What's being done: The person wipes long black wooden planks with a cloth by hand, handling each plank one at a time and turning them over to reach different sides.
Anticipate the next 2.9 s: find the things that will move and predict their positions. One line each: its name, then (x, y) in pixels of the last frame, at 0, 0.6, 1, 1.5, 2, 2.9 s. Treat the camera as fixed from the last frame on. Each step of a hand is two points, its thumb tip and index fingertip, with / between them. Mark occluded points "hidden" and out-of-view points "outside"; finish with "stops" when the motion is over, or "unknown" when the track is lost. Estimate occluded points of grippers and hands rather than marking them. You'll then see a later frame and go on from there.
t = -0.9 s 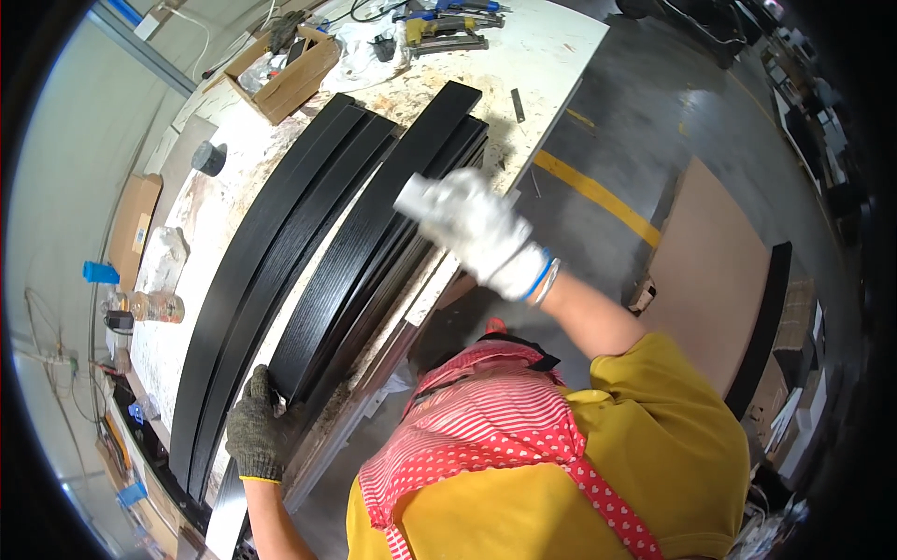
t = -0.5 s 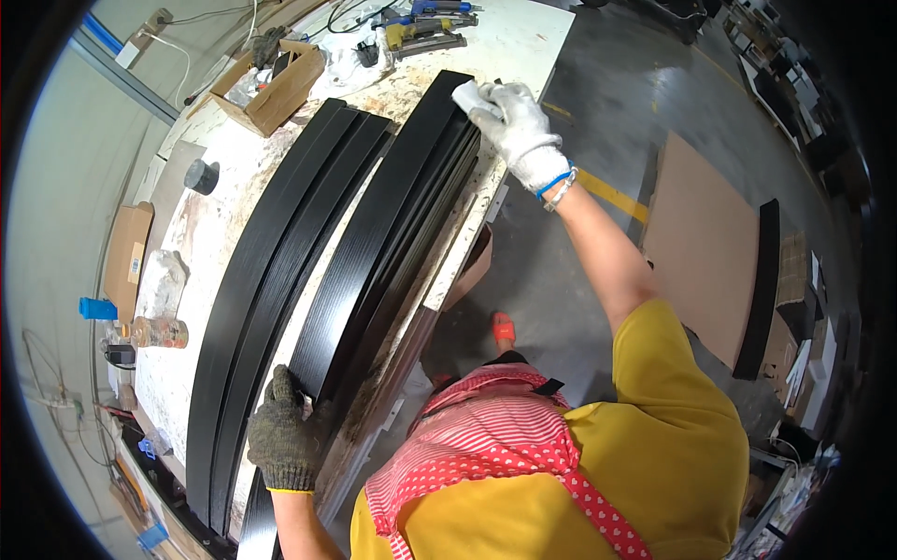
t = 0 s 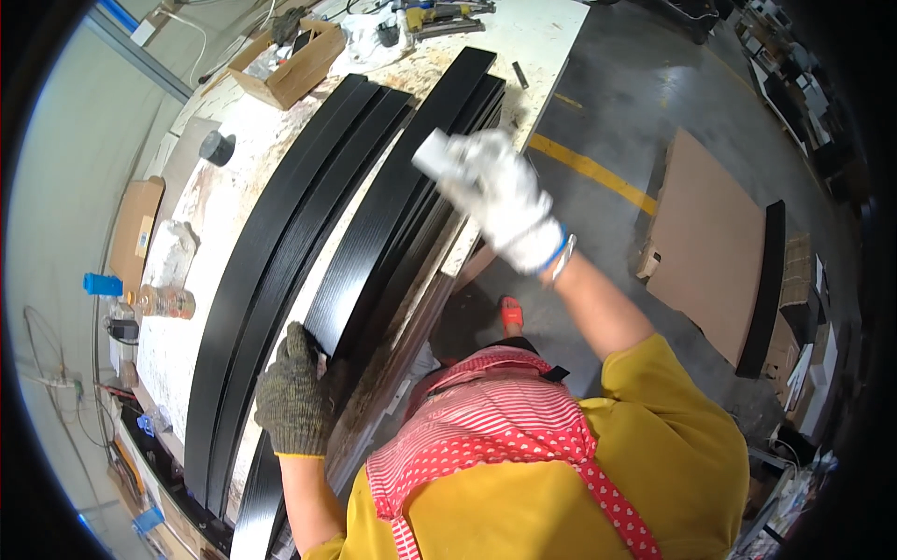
small folded white wiping pad: (435, 154) (330, 162) (362, 133) (389, 117) (440, 186) (297, 414)
left hand: (331, 371)/(293, 328) (338, 360)/(301, 334) (296, 496)/(246, 475) (275, 496)/(246, 477) (273, 505)/(236, 476) (272, 508)/(232, 480)
right hand: (443, 185)/(448, 152) (347, 168)/(347, 152) (399, 134)/(365, 129) (435, 141)/(410, 113) (446, 207)/(456, 173) (313, 432)/(305, 421)

